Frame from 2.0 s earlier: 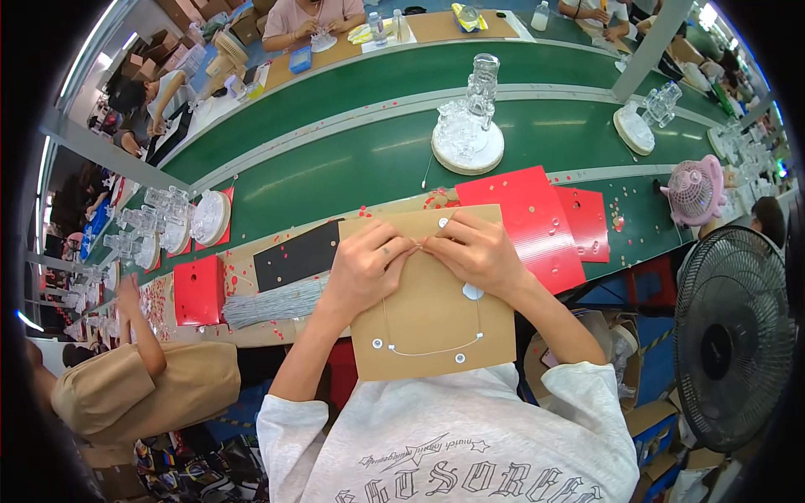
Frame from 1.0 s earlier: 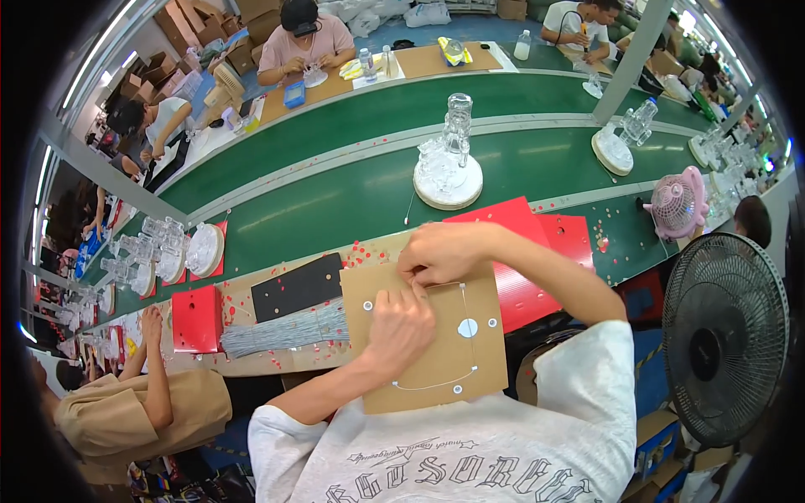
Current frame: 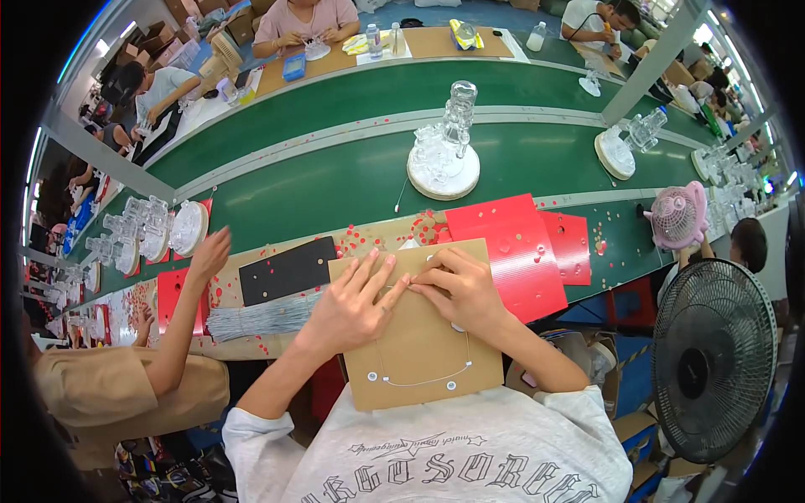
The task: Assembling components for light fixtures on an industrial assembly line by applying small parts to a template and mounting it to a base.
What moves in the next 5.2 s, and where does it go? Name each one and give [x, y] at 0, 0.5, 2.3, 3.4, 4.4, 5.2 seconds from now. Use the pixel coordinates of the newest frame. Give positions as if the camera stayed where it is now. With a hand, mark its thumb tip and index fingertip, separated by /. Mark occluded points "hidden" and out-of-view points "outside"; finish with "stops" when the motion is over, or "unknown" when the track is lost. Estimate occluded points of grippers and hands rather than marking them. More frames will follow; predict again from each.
clear castle lamp with round white base: hidden hidden [439, 146] [382, 163] stops
red and brown cardboard sheet: [420, 327] [427, 322] [433, 163] [388, 181] stops
left hand: [378, 302]/[405, 276] [385, 304]/[407, 274] [332, 312]/[344, 319] outside outside [212, 170]/[225, 153]
right hand: [416, 288]/[423, 281] [424, 276]/[433, 238] [436, 136]/[439, 135] [524, 235]/[530, 230] [455, 211]/[464, 204] outside

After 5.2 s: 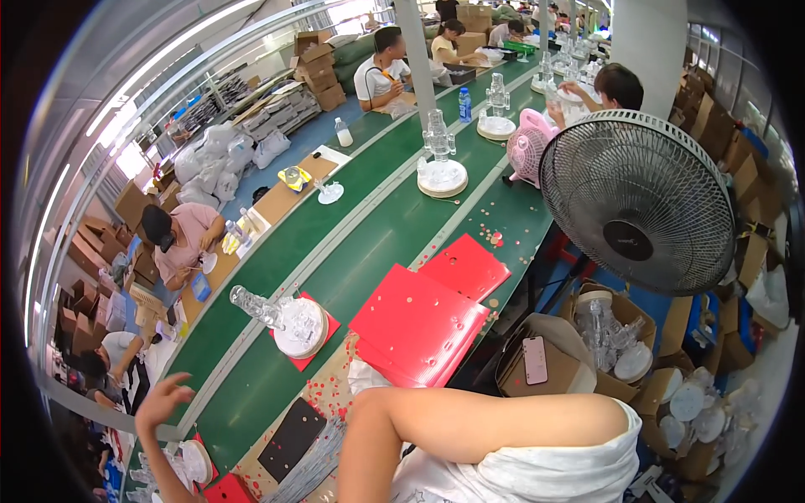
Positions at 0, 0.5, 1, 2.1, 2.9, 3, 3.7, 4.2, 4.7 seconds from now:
clear castle lamp with round white base: [441, 166] [441, 166] [441, 166] [441, 166] [441, 166] [441, 166] [441, 166] [406, 171] [261, 333]
left hand: [183, 389]/[186, 375] [255, 369]/[252, 351] [295, 365]/[298, 352] [335, 320]/[341, 308] outside outside [348, 419]/[358, 416] [370, 417]/[380, 413] [314, 421]/[333, 387]
right hand: outside outside outside outside [396, 386]/[386, 383] [397, 352]/[388, 349] [426, 163]/[436, 139] [414, 157]/[407, 142] [391, 233]/[352, 204]

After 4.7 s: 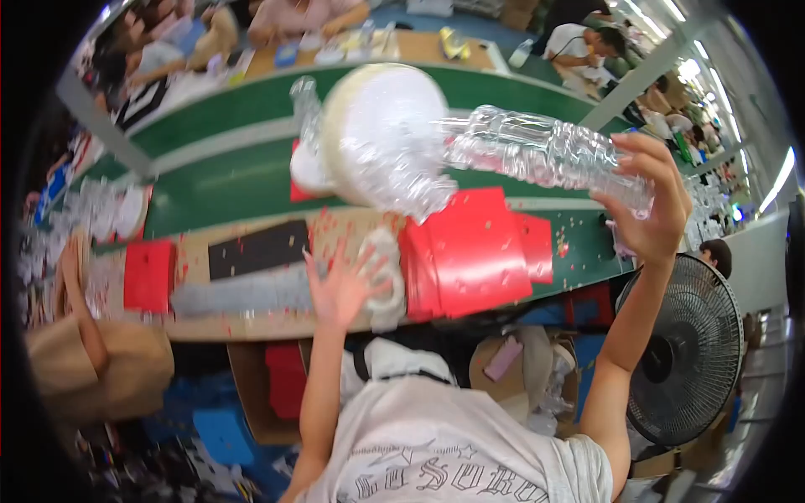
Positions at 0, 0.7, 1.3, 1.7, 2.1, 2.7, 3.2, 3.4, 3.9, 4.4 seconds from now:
clear castle lamp with round white base: [428, 145] [314, 302] [407, 278] [414, 269] [396, 264] [373, 251] [356, 247] [358, 253] [397, 245] hidden
red and brown cardboard sheet: [535, 249] [535, 249] [535, 249] [535, 249] [535, 249] [535, 249] [523, 245] [523, 248] [638, 204] [387, 264]
left hand: [306, 255]/[347, 237] [238, 316]/[252, 291] [321, 250]/[344, 232] [318, 231]/[348, 217] [284, 311]/[267, 289] [317, 274]/[319, 309] [313, 280]/[314, 316] [317, 280]/[319, 315] [344, 280]/[355, 308] [314, 305]/[341, 303]
right hand: [592, 192]/[614, 151] [394, 299]/[382, 274] [377, 346]/[382, 300] [378, 337]/[379, 289] [385, 333]/[361, 299] [482, 261]/[484, 231] [499, 266]/[517, 251] [504, 271]/[517, 256] [634, 275]/[630, 268] [472, 274]/[469, 252]

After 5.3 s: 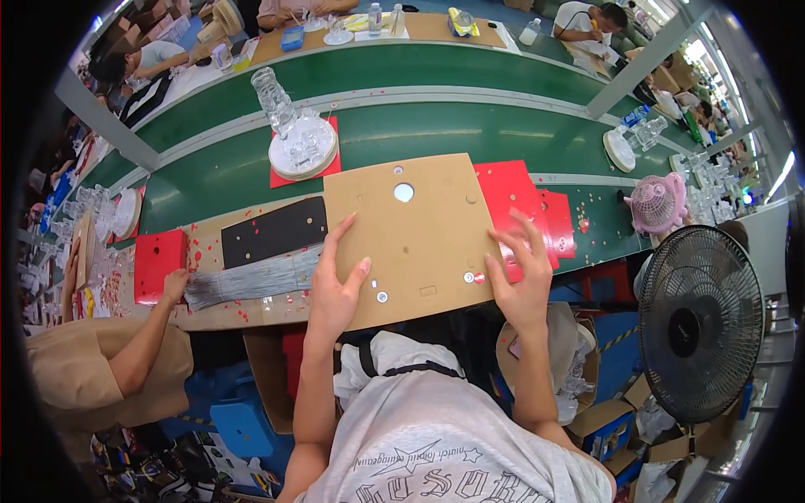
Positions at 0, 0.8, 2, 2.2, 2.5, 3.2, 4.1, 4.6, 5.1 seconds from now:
red and brown cardboard sheet: [413, 239] [424, 237] [421, 228] [427, 227] [421, 221] [428, 221] [427, 217] [411, 223] [408, 233]
left hand: [366, 263]/[352, 219] [352, 211]/[352, 184] [430, 295]/[424, 248] [432, 298]/[428, 250] [430, 291]/[424, 241] [461, 272]/[434, 233] [460, 274]/[452, 236] [442, 288]/[431, 244] [449, 292]/[462, 250]
right hand: [489, 252]/[500, 218] [478, 212]/[484, 196] [449, 284]/[444, 271] [445, 287]/[444, 277] [464, 267]/[455, 257] [358, 279]/[357, 273] [498, 287]/[492, 277] [660, 257]/[645, 228] [513, 257]/[481, 237]

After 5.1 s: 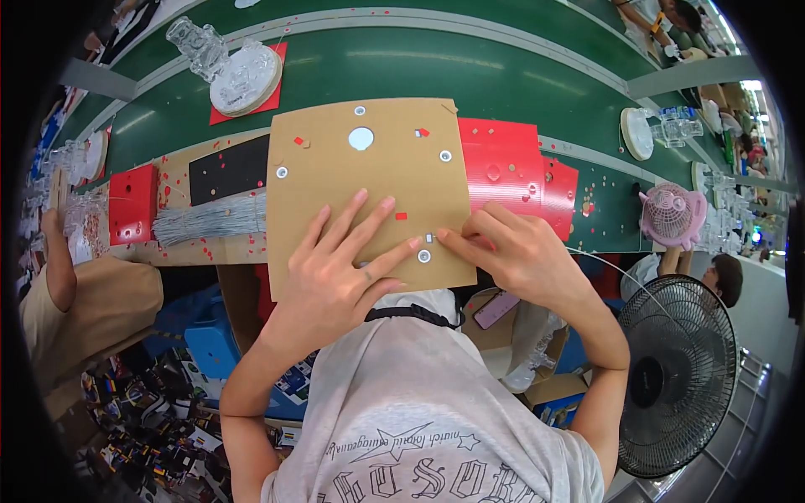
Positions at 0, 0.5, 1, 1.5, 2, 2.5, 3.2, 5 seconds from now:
red and brown cardboard sheet: [369, 196] [365, 197] [393, 178] [387, 176] [376, 188] [377, 188] [397, 182] [406, 205]
thin silver twist tie: [591, 257] [591, 261] [584, 272] [591, 279] [586, 261] [584, 264] [574, 234] [517, 239]
left hand: [395, 286]/[419, 242] [390, 284]/[413, 243] [361, 259]/[385, 222] [374, 268]/[402, 234] [381, 278]/[416, 242] [381, 272]/[404, 228] [404, 265]/[425, 203] [357, 266]/[326, 182]
right hand: [482, 257]/[446, 229] [465, 264]/[440, 229] [444, 251]/[456, 247] [453, 272]/[464, 262] [473, 269]/[447, 234] [468, 267]/[442, 233] [487, 256]/[481, 236] [413, 274]/[375, 257]

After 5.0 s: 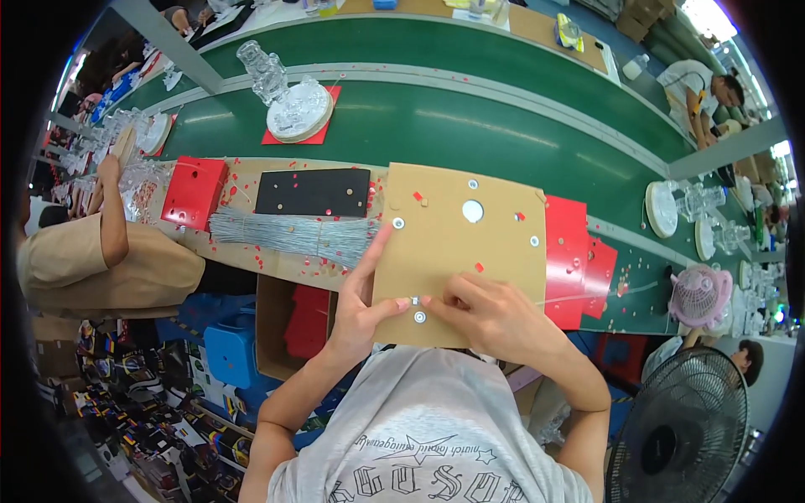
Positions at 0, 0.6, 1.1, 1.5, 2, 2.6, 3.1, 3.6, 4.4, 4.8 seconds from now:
red and brown cardboard sheet: [460, 258] [460, 254] [465, 253] [462, 256] [468, 248] [449, 234] [475, 260] [470, 266] [464, 285] [464, 288]
thin silver twist tie: [553, 301] [555, 300] [552, 298] [548, 301] [512, 294] [483, 274] [516, 306] [500, 323] [498, 342] [498, 344]
left hand: [407, 304]/[390, 224] [401, 305]/[391, 223] [401, 300]/[394, 218] [399, 305]/[391, 219] [383, 286]/[390, 266] [325, 239]/[328, 249] [405, 241]/[397, 245] [422, 265]/[436, 211] [477, 307]/[509, 254] [474, 311]/[506, 263]
right hand: [455, 321]/[426, 299] [446, 325]/[426, 297] [458, 318]/[435, 292] [472, 317]/[451, 295] [439, 309]/[432, 292] [410, 300]/[421, 290] [594, 294]/[588, 264] [653, 260]/[650, 235] [540, 276]/[532, 250] [550, 271]/[534, 252]

